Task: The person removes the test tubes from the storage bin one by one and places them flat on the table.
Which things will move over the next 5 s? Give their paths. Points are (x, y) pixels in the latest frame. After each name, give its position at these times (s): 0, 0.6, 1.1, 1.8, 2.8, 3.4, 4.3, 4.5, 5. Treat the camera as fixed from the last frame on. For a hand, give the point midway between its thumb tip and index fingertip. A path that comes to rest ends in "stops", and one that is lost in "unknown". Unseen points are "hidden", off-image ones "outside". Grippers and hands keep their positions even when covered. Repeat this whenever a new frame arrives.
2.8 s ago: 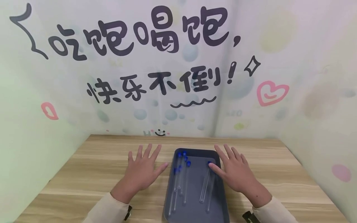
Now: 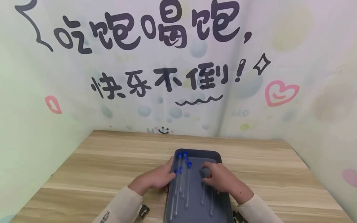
clear test tube with blue cap: (204, 185) (204, 187) (203, 187) (202, 187) (199, 188) (197, 187) (192, 187) (193, 189) (192, 194)
right hand: (200, 174) (200, 176) (200, 178) (199, 174) (200, 161) (199, 163) (194, 169) (194, 170) (191, 174)

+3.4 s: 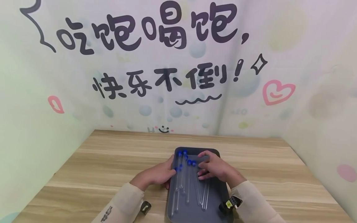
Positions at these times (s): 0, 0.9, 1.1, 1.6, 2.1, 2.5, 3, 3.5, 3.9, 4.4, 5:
clear test tube with blue cap: (197, 183) (192, 184) (193, 185) (192, 190) (194, 188) (198, 178) (212, 168) (227, 166) (230, 168) (231, 172) (230, 177)
right hand: (199, 160) (194, 166) (194, 167) (192, 172) (192, 169) (198, 161) (212, 153) (226, 152) (228, 156) (227, 160) (224, 166)

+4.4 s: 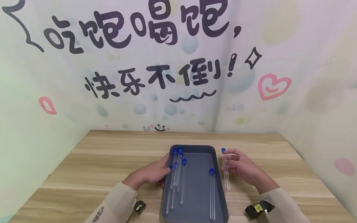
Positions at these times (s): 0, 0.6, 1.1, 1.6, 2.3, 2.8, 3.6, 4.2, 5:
clear test tube with blue cap: (226, 169) (225, 175) stops
right hand: (223, 158) (220, 163) (219, 164) (220, 164) (223, 157) (218, 151) (195, 148) (185, 150) (184, 157)

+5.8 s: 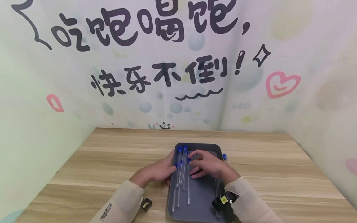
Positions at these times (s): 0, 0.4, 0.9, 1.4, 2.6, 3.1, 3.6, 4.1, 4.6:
clear test tube with blue cap: (189, 181) (188, 182) (188, 179) (190, 173) (203, 163) (220, 167) (228, 167) (234, 171) (239, 174)
right hand: (189, 159) (187, 162) (187, 160) (188, 155) (200, 147) (216, 151) (224, 152) (228, 154) (231, 158)

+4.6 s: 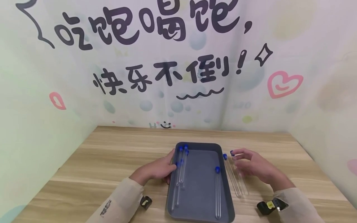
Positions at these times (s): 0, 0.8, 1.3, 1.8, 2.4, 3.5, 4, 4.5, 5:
right hand: (232, 158) (231, 162) (231, 163) (231, 163) (233, 160) (215, 146) (197, 145) (190, 147) (185, 151)

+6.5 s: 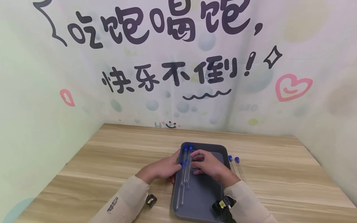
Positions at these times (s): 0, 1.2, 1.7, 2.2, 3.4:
clear test tube with blue cap: (189, 165) (192, 165) (194, 162) (194, 161) (196, 153)
right hand: (190, 160) (189, 162) (191, 161) (191, 159) (194, 148)

